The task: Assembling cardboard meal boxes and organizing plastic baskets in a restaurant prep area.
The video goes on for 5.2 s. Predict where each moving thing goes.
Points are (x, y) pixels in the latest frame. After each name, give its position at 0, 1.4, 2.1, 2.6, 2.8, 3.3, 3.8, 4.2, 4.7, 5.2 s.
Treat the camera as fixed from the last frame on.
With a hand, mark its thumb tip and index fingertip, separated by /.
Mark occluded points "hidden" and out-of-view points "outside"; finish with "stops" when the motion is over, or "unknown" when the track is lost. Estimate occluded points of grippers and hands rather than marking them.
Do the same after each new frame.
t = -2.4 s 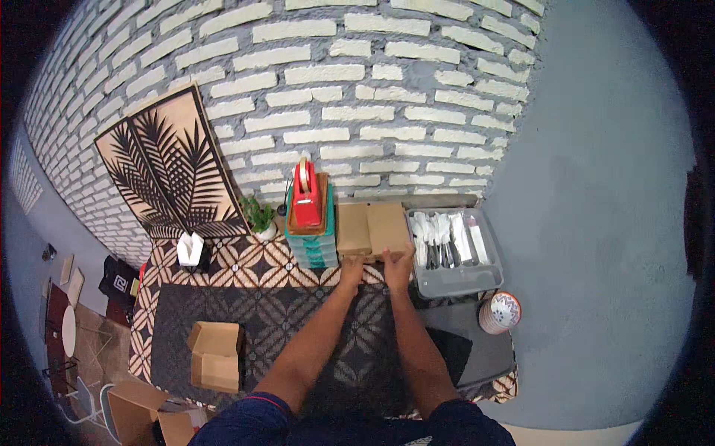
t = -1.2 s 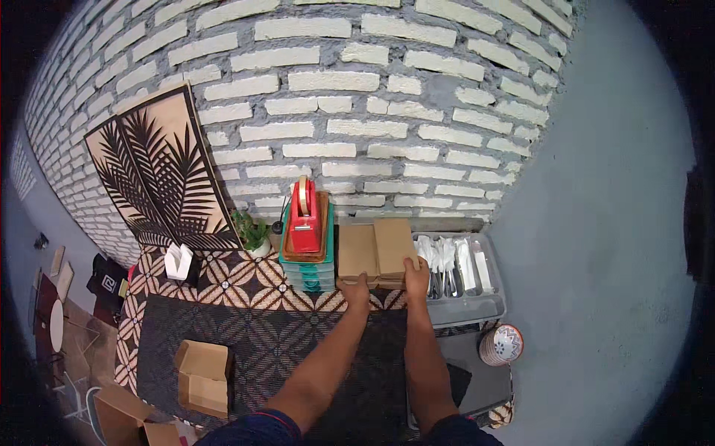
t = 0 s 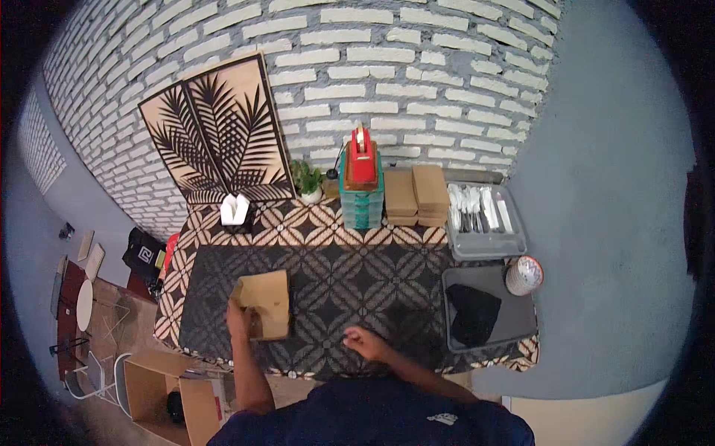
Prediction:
brown cardboard meal box: (263, 304) (365, 327) (366, 317) (366, 317) (367, 316) (365, 318) (369, 316) (367, 314) stops
left hand: (252, 309)/(238, 298) (329, 328)/(337, 314) (333, 324)/(338, 326) (335, 326)/(339, 327) (335, 325)/(340, 326) (332, 327)/(337, 325) (343, 327)/(341, 329) (342, 329)/(343, 332) (343, 330)/(343, 335) (334, 327)/(338, 328)
right hand: (347, 340)/(346, 334) (401, 331)/(395, 315) (397, 324)/(394, 330) stops

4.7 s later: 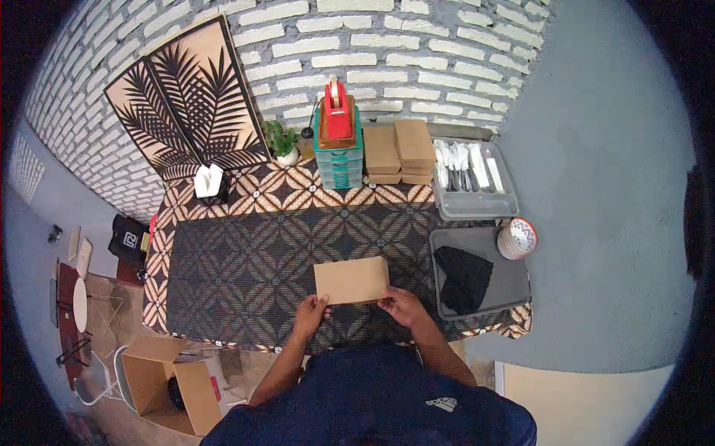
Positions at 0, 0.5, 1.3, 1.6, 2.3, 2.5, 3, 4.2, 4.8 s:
brown cardboard meal box: (351, 280) (343, 281) (336, 283) (317, 302) (294, 309) (296, 309) (285, 307) (390, 161) (377, 140)
left hand: (326, 298)/(326, 304) (316, 296)/(320, 297) (313, 283)/(292, 261) (328, 292)/(327, 259) (295, 322)/(303, 292) (296, 323)/(307, 294) (294, 309)/(287, 271) (387, 184)/(373, 172) (367, 169)/(360, 166)
right hand: (386, 291)/(383, 290) (381, 289)/(379, 290) (381, 290)/(376, 288) (356, 292)/(355, 285) (318, 337)/(316, 312) (320, 341)/(317, 313) (319, 316)/(320, 276) (395, 180)/(407, 167) (404, 177)/(416, 153)

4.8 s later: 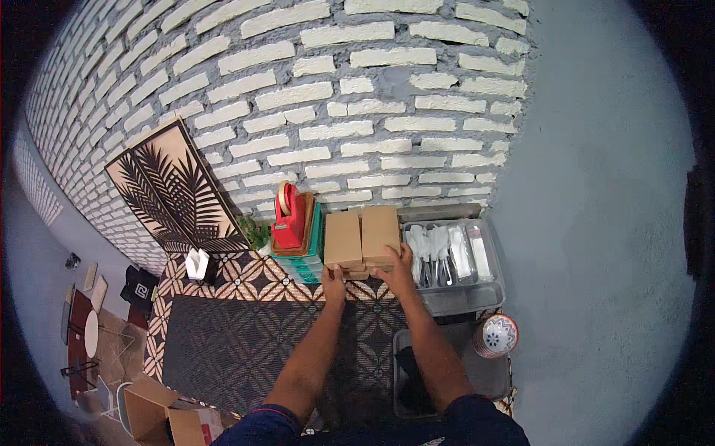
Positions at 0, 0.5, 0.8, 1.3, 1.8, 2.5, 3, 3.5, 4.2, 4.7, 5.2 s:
left hand: (337, 265)/(334, 259) (336, 257)/(336, 259) (338, 254)/(344, 258) (333, 264)/(323, 271) (304, 390)/(299, 384) (251, 431)/(252, 427) outside outside (197, 441)/(200, 443) (183, 436)/(175, 435) (176, 433)/(177, 432)
right hand: (375, 273)/(388, 247) (390, 251)/(401, 240) (388, 252)/(398, 239) (392, 250)/(400, 237) (363, 366)/(358, 371) (251, 406)/(253, 407) outside (179, 428)/(184, 431) (187, 422)/(191, 421) (183, 422)/(178, 416) (175, 414)/(175, 409)

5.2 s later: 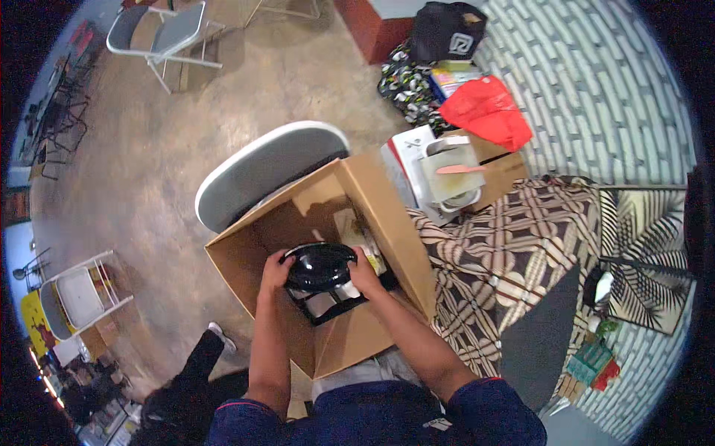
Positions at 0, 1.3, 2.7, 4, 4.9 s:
black cloth: (520, 429) (520, 429) (523, 416) (532, 411) (525, 432)
stack of black oval baskets: (320, 266) (520, 377) (537, 368) stops
black oval plastic basket: hidden hidden (535, 418) (541, 405) (518, 423)
left hand: (293, 260)/(289, 249) (519, 361)/(526, 354) (524, 421)/(538, 407) (535, 401)/(541, 391) (504, 431)/(510, 424)
right hand: (350, 261)/(352, 246) (514, 378)/(518, 372) (516, 421)/(530, 414) (533, 413)/(539, 408) (513, 437)/(524, 433)

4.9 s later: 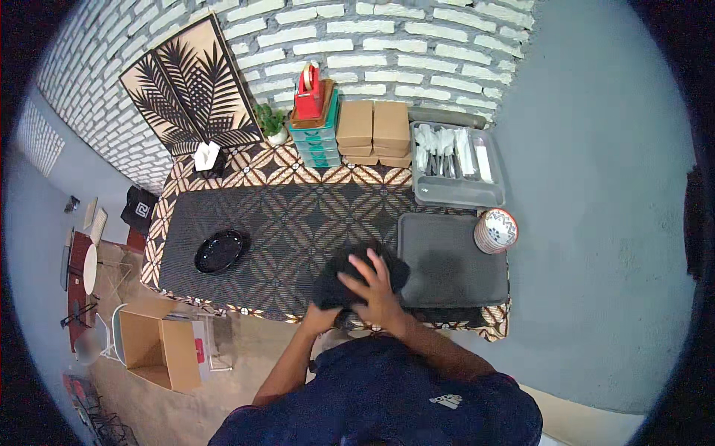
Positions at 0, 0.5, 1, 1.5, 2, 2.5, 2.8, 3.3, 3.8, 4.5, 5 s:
black cloth: (360, 274) (388, 249) (427, 260) (450, 269) (418, 315) (443, 298) (462, 317) (411, 288) (357, 283) (371, 268) (296, 269)
black oval plastic basket: (349, 279) (351, 272) (392, 259) (420, 276) (429, 253) (440, 241) stops
black oval plastic basket: hidden hidden hidden hidden hidden hidden hidden (222, 252) (255, 238) (326, 266) (331, 248)
left hand: (341, 309)/(343, 293) (323, 277)/(336, 262) (366, 298)/(388, 286) (403, 289)/(399, 262) (404, 241)/(399, 232) (423, 225)/(429, 216) (425, 219)/(424, 206) (246, 262)/(240, 246) (266, 270)/(271, 261) (301, 263)/(319, 257) (295, 263)/(322, 251)
right hand: (354, 301)/(342, 280) (379, 255)/(386, 240) (412, 267)/(416, 255) (433, 282)/(446, 268) (419, 305)/(428, 287) (446, 284)/(456, 270) (461, 308)/(466, 295) (418, 290)/(422, 273) (371, 276)/(375, 269) (353, 278)/(373, 264) (306, 284)/(310, 248)

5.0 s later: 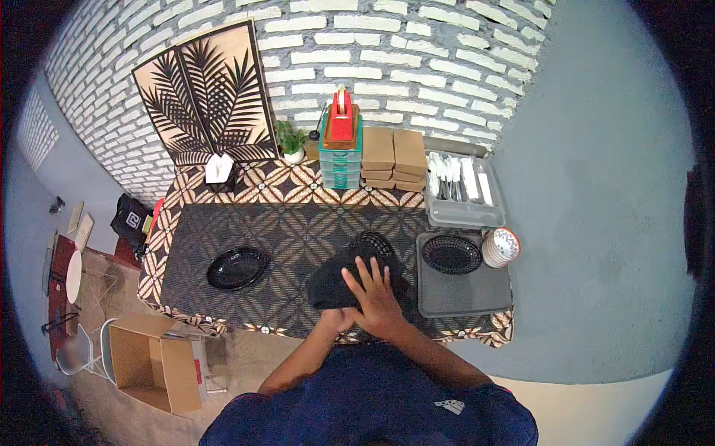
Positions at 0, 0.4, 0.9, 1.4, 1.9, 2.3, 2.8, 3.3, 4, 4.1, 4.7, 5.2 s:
black cloth: (349, 283) (344, 275) (363, 268) (376, 262) (386, 254) (379, 252) (362, 238) (389, 257) (373, 237) (355, 252) (406, 255) (417, 274)
black oval plastic basket: (364, 265) (358, 260) (358, 269) (367, 285) (354, 279) (354, 288) (346, 277) (366, 257) (360, 263) (355, 255) (373, 263) (396, 270)
left hand: (330, 280)/(354, 269) (330, 284)/(344, 269) (344, 279)/(342, 254) (335, 275)/(361, 269) (320, 278)/(348, 265) (355, 292)/(358, 275) (333, 257)/(360, 248) (368, 274)/(364, 245) (361, 276)/(335, 233) (351, 272)/(325, 229) (361, 267)/(353, 242) (393, 288)/(382, 256)
right hand: (348, 299)/(353, 264) (343, 293)/(343, 262) (364, 302)/(368, 283) (353, 303)/(354, 268) (382, 260)/(382, 242) (366, 266)/(372, 260) (355, 260)/(370, 234) (378, 269)/(375, 272) (368, 256)/(376, 247) (357, 268)/(364, 244) (408, 250)/(396, 245) (397, 287)/(405, 266)

